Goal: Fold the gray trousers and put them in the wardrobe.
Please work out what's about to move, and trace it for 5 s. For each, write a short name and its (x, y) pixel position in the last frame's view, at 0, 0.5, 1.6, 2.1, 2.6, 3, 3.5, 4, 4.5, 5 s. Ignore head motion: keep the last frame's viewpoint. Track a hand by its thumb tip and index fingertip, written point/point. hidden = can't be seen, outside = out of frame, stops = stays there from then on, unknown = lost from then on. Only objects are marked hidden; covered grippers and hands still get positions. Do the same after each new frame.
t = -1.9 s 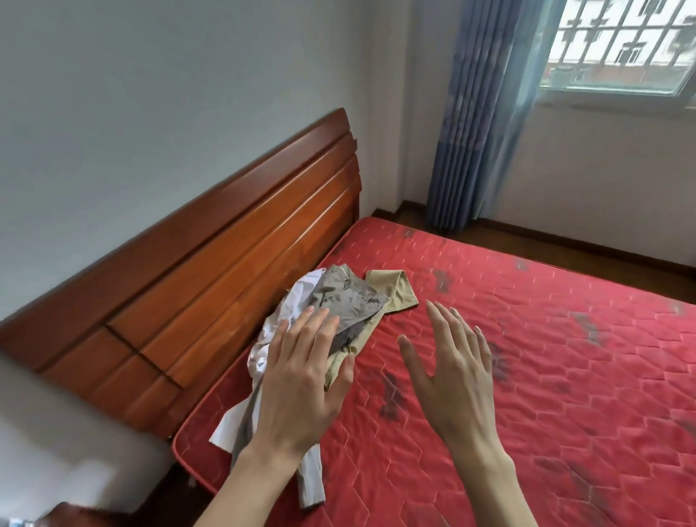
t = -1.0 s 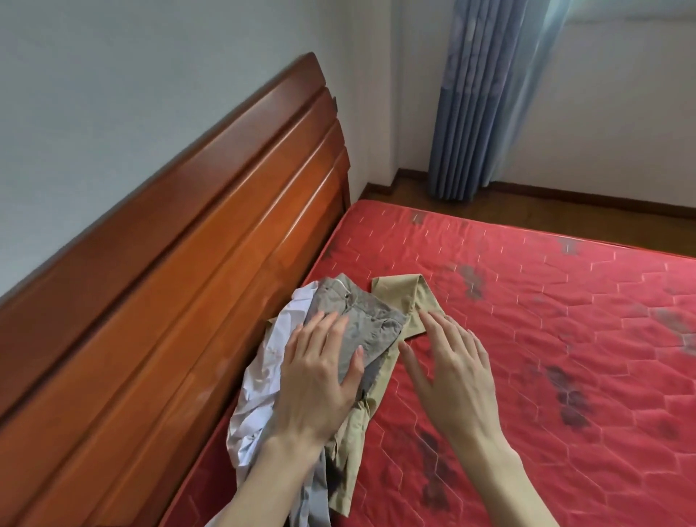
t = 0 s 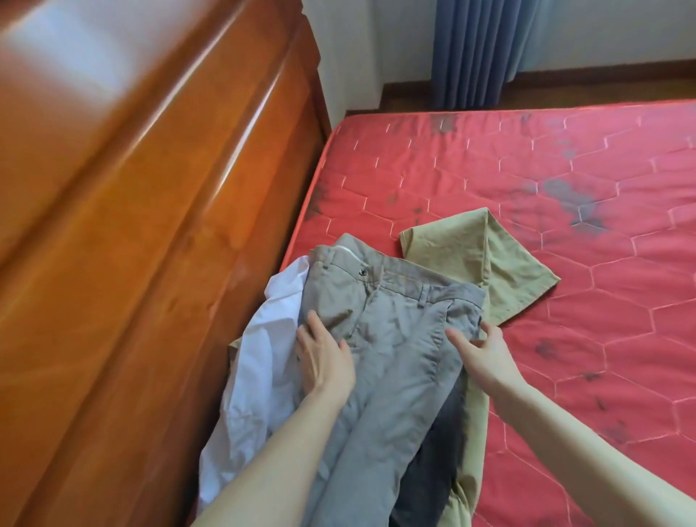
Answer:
gray trousers: (381, 386) (413, 384) outside hidden hidden hidden hidden hidden hidden hidden
left hand: (341, 337)/(313, 313) (383, 355)/(373, 361) outside outside unknown
right hand: (446, 325)/(480, 320) (482, 329)/(475, 338) outside unknown

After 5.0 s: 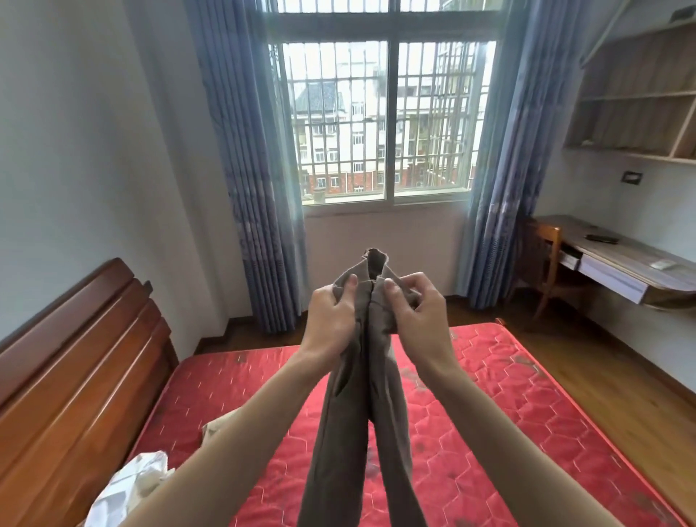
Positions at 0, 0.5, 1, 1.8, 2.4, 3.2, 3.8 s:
gray trousers: (361, 397) (366, 397) (339, 404) (319, 345) (326, 254) (361, 493) outside
left hand: (352, 276)/(359, 303) (342, 280)/(357, 281) (329, 290)/(324, 286) (290, 257)/(298, 260) (302, 208)/(310, 197) outside outside
right hand: (387, 282)/(389, 296) (373, 287)/(364, 264) (371, 305)/(372, 296) (334, 256)/(336, 260) (351, 202)/(354, 201) outside outside

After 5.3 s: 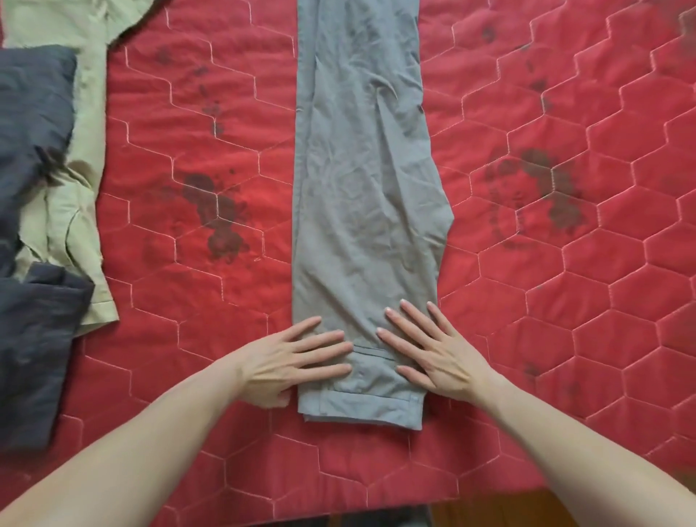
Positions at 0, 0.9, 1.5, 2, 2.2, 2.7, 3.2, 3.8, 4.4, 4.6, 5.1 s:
gray trousers: (368, 217) (369, 209) (369, 179) (370, 175) (370, 175) (367, 172) (365, 179) (374, 189) (369, 190) stops
left hand: (287, 382)/(347, 356) (326, 372)/(337, 364) (305, 282)/(304, 299) (370, 312)/(366, 269) (367, 311)/(364, 264) (287, 275)/(333, 252) (318, 309)/(334, 248) (300, 257)/(325, 287) (310, 277)/(300, 289) (359, 277)/(358, 240) (370, 282)/(369, 236)
right hand: (399, 363)/(385, 324) (432, 360)/(413, 347) (430, 281)/(429, 305) (383, 293)/(394, 258) (387, 289)/(409, 252) (453, 282)/(414, 258) (441, 296)/(410, 257) (461, 262)/(439, 271) (454, 257)/(444, 265) (408, 246)/(415, 212) (401, 257)/(410, 222)

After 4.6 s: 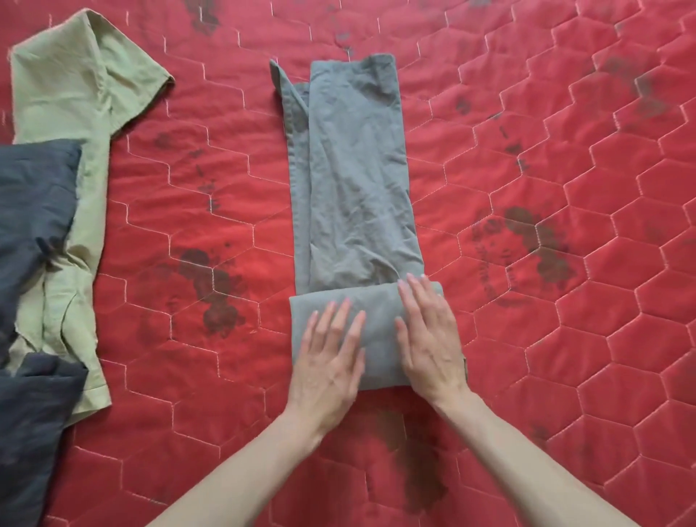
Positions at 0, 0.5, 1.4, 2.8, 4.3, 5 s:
gray trousers: (359, 255) (360, 251) (363, 256) (353, 231) (348, 226) (346, 233)
left hand: (357, 348)/(354, 310) (369, 347)/(365, 301) (334, 385)/(361, 332) (302, 263)/(292, 269) (337, 320)/(333, 256) (327, 329)/(326, 279)
right hand: (403, 315)/(407, 281) (398, 321)/(404, 285) (456, 391)/(423, 333) (431, 227)/(416, 226) (376, 266)/(385, 231) (388, 312)/(376, 257)

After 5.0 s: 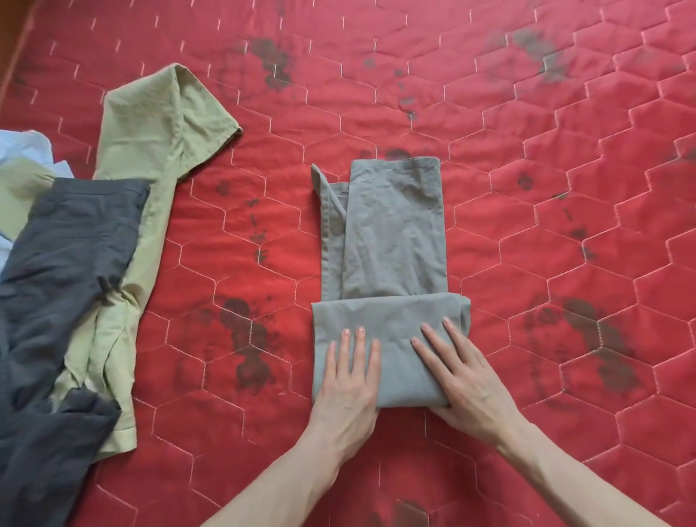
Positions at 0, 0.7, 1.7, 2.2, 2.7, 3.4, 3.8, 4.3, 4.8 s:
gray trousers: (388, 304) (383, 324) (387, 322) (372, 315) (375, 316) (373, 308) (374, 308) (376, 311) (376, 322)
left hand: (357, 407)/(361, 351) (340, 252)/(320, 233) (358, 215)/(343, 221) (297, 220)/(300, 224) (315, 209)/(311, 219) (339, 248)/(334, 255) (335, 263)/(329, 256) (331, 429)/(361, 356) (333, 388)/(355, 365)
right hand: (424, 396)/(417, 336) (415, 269)/(448, 244) (420, 210)/(413, 209) (380, 219)/(380, 226) (387, 205)/(394, 216) (371, 253)/(370, 226) (376, 257)/(385, 220) (408, 416)/(396, 345) (432, 371)/(427, 342)

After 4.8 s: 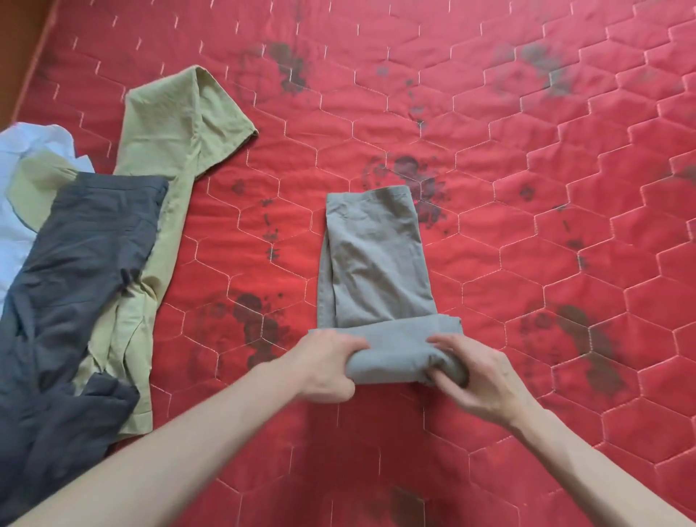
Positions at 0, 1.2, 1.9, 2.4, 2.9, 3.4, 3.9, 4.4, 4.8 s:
gray trousers: (383, 321) (374, 280) (376, 285) (375, 289) (376, 276) (370, 243) (367, 241) (372, 243) (375, 246)
left hand: (342, 380)/(362, 360) (335, 286)/(319, 299) (321, 299)/(310, 300) (334, 356)/(343, 293) (324, 297)/(314, 269) (334, 244)/(314, 252) (313, 227)/(304, 233) (356, 232)/(346, 206) (359, 239)/(308, 241)
right hand: (434, 368)/(429, 341) (379, 322)/(401, 333) (415, 329)/(416, 300) (426, 349)/(404, 296) (431, 303)/(435, 262) (406, 249)/(416, 242) (397, 201)/(404, 222) (389, 228)/(396, 205) (408, 232)/(440, 218)

